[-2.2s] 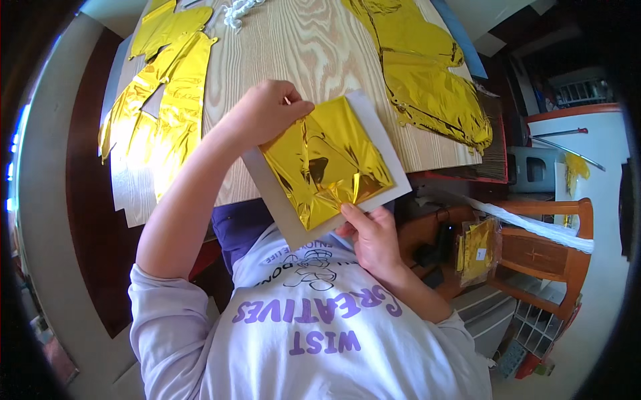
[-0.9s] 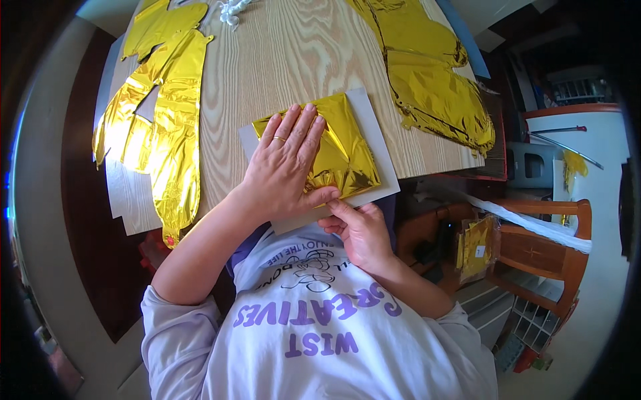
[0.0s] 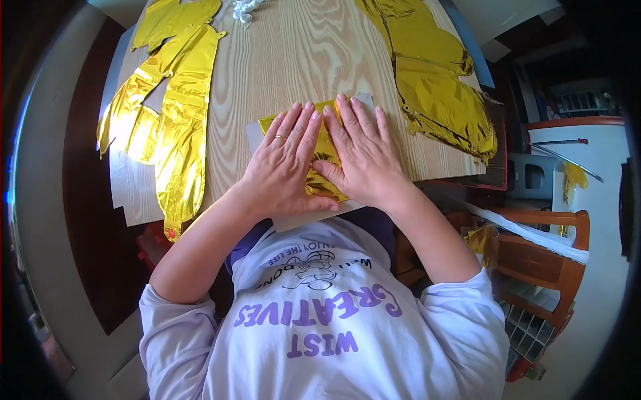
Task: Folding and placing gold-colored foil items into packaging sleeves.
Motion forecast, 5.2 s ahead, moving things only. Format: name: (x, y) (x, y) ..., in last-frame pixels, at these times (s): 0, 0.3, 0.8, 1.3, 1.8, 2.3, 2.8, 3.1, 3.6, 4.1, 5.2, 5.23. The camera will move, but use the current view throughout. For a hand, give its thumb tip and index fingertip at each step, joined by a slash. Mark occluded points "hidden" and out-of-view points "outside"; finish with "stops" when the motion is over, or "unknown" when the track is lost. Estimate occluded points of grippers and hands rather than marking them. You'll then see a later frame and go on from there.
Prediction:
folded gold foil balloon: (319, 156) (318, 159) (316, 143) (315, 129) (311, 130) (327, 126) (323, 130) (323, 136) (319, 144) (299, 152) (318, 123) (317, 123)
gray-white cardboard backing card: (319, 162) (317, 162) (316, 153) (316, 138) (317, 139) (324, 138) (324, 138) (324, 138) (326, 150) (430, 123) (321, 134) (320, 134)
left hand: (338, 205)/(317, 113) (320, 210)/(292, 120) (292, 198)/(290, 101) (348, 147)/(318, 96) (309, 168)/(271, 113) (334, 134)/(303, 85) (327, 129)/(306, 88) (319, 108)/(309, 84) (309, 107)/(305, 109) (290, 112)/(291, 117) (307, 157)/(255, 98) (307, 158)/(255, 99)
right hand: (316, 163)/(331, 108) (316, 165)/(332, 108) (316, 146)/(337, 93) (318, 132)/(338, 82) (320, 129)/(338, 84) (379, 97)/(376, 69) (403, 158)/(417, 165) (394, 178)/(385, 192) (388, 184)/(380, 184) (475, 174)/(472, 170) (328, 86)/(320, 58) (328, 87)/(319, 60)

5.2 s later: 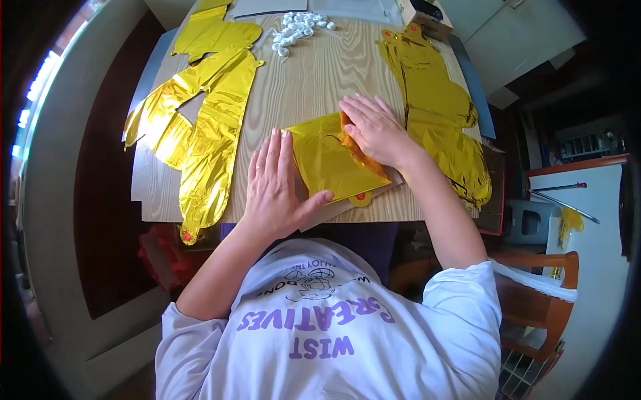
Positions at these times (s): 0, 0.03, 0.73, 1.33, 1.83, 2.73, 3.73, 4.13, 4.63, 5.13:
folded gold foil balloon: (335, 160) (333, 160) (333, 163) (339, 160) (341, 159) (344, 171) (337, 159) (333, 160) (333, 164) (327, 175)
gray-white cardboard backing card: (335, 170) (334, 169) (329, 159) (335, 157) (338, 167) (348, 158) stops
left hand: (322, 189)/(285, 130) (321, 190)/(284, 131) (334, 168)/(317, 117) (337, 139)/(341, 110) (334, 142)/(331, 106) (358, 139)/(356, 118) (305, 184)/(282, 143) (301, 176)/(295, 133) (353, 120)/(347, 111) (353, 122)/(345, 115)
right hand: (346, 128)/(343, 101) (346, 129)/(342, 103) (367, 140)/(369, 113) (365, 200)/(361, 181) (363, 202)/(361, 183) (386, 202)/(379, 216) (378, 190)/(372, 196) (372, 189)/(367, 196) (372, 189)/(366, 196) (368, 201)/(362, 205)

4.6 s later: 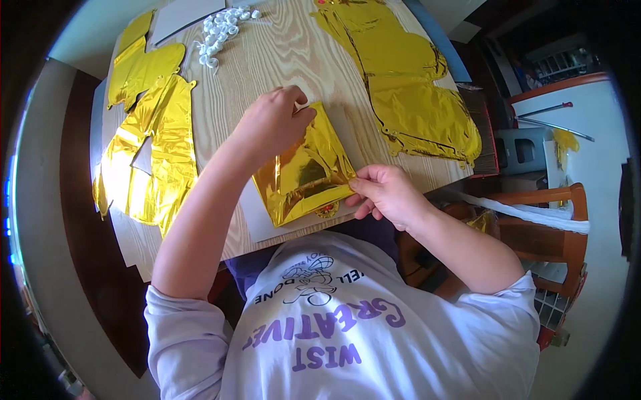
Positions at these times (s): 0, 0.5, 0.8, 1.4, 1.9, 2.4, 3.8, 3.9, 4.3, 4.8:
folded gold foil balloon: (301, 167) (299, 181) (299, 190) (292, 189) (292, 186) (295, 172) (298, 152) (311, 134) (277, 144) (296, 170)
gray-white cardboard backing card: (298, 176) (298, 176) (298, 176) (298, 176) (298, 176) (298, 176) (316, 215) (315, 218) (308, 237) (321, 232)
left hand: (308, 113)/(299, 103) (310, 114)/(299, 108) (311, 123)/(301, 115) (317, 151)/(308, 138) (300, 151)/(296, 127) (269, 181)/(261, 146) (279, 242)/(265, 202) (278, 247)/(267, 208) (274, 264)/(267, 239) (310, 231)/(313, 200)
right hand: (351, 180)/(347, 188) (350, 195)/(345, 199) (349, 206)/(343, 210) (340, 209)/(336, 207) (338, 207)/(333, 200) (336, 202)/(336, 184) (347, 150)/(345, 154) (354, 114)/(349, 118) (365, 172)/(361, 173) (372, 195)/(376, 184)

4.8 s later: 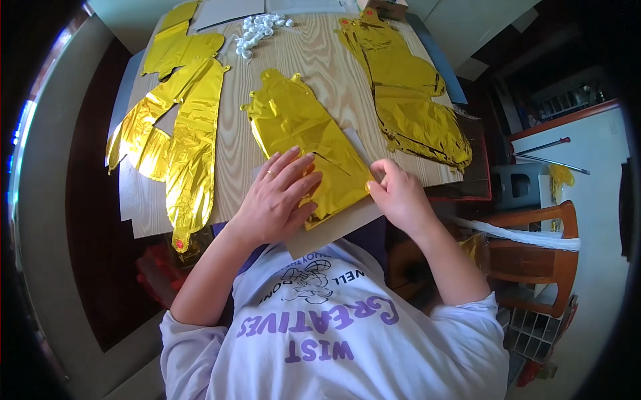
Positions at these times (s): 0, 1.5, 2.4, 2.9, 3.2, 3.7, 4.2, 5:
folded gold foil balloon: (306, 150) (312, 151) (297, 149) (293, 148) (288, 147) (288, 140) (289, 138) (294, 140)
gray-white cardboard backing card: (322, 192) (307, 191) (303, 179) stops
left hand: (310, 205)/(317, 174) (291, 231)/(301, 201) (284, 213)/(290, 194) (281, 203)/(287, 192) (277, 206)/(284, 193) (269, 211)/(284, 187) (306, 216)/(333, 189) (323, 156)/(335, 141)
right hand: (369, 184)/(374, 176) (364, 201)/(366, 216) (352, 195)/(353, 206) (345, 178)/(345, 189) (343, 179)/(350, 186) (341, 177)/(353, 182) (342, 179)/(353, 180) (344, 182)/(351, 173)

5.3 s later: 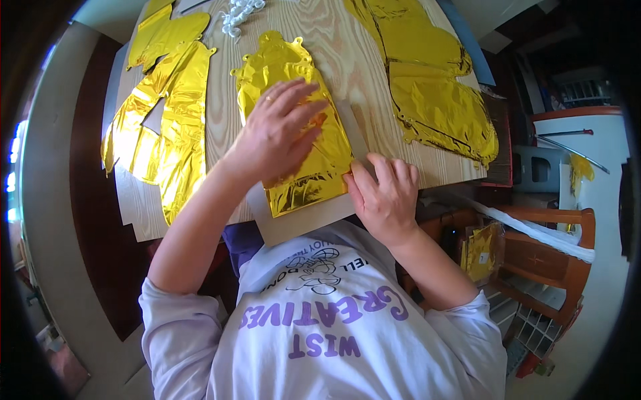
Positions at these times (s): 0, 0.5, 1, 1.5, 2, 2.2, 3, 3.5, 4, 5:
left hand: (319, 132)/(329, 112) (315, 216)/(340, 190) (303, 235)/(322, 198) (275, 250)/(289, 213) (262, 250)/(269, 223) (270, 233)/(285, 210) (272, 241)/(285, 216) (280, 209)/(287, 189) (285, 134)/(288, 104) (282, 223)/(293, 188)
right hand: (353, 177)/(359, 166) (352, 177)/(360, 166) (356, 177)/(359, 165) (357, 178)/(359, 165) (357, 180)/(358, 165) (356, 179)/(358, 164) (319, 231)/(295, 206) (326, 227)/(295, 208) (324, 230)/(293, 208) (327, 218)/(310, 193)

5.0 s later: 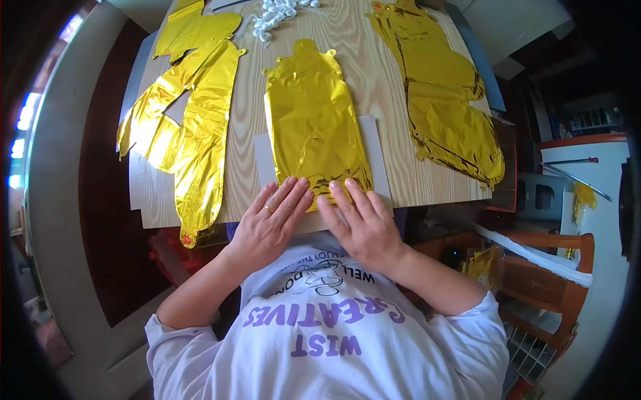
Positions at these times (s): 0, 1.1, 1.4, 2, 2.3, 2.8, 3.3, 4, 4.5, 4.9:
folded gold foil balloon: (314, 128) (334, 158) (335, 162) (305, 201) (321, 211) (335, 224) (324, 213) (322, 219) (326, 223) (328, 223)
gray-white cardboard backing card: (322, 176) (334, 203) (335, 209) (317, 245) (325, 258) (331, 264) (324, 254) (324, 256) (325, 264) (325, 263)
left hand: (292, 226)/(308, 193) (322, 255)/(339, 234) (291, 253)/(302, 239) (265, 231)/(257, 201) (289, 224)/(269, 180) (294, 233)/(289, 187) (286, 225)/(278, 182) (282, 227)/(277, 191) (285, 233)/(287, 200) (288, 234)/(288, 199)
right hand: (337, 225)/(324, 199) (363, 231)/(358, 218) (363, 235)/(359, 223) (358, 265)/(351, 250) (376, 232)/(368, 205) (376, 237)/(396, 171) (370, 263)/(385, 201) (369, 266)/(382, 207) (370, 211)/(370, 203) (375, 206)/(373, 208)

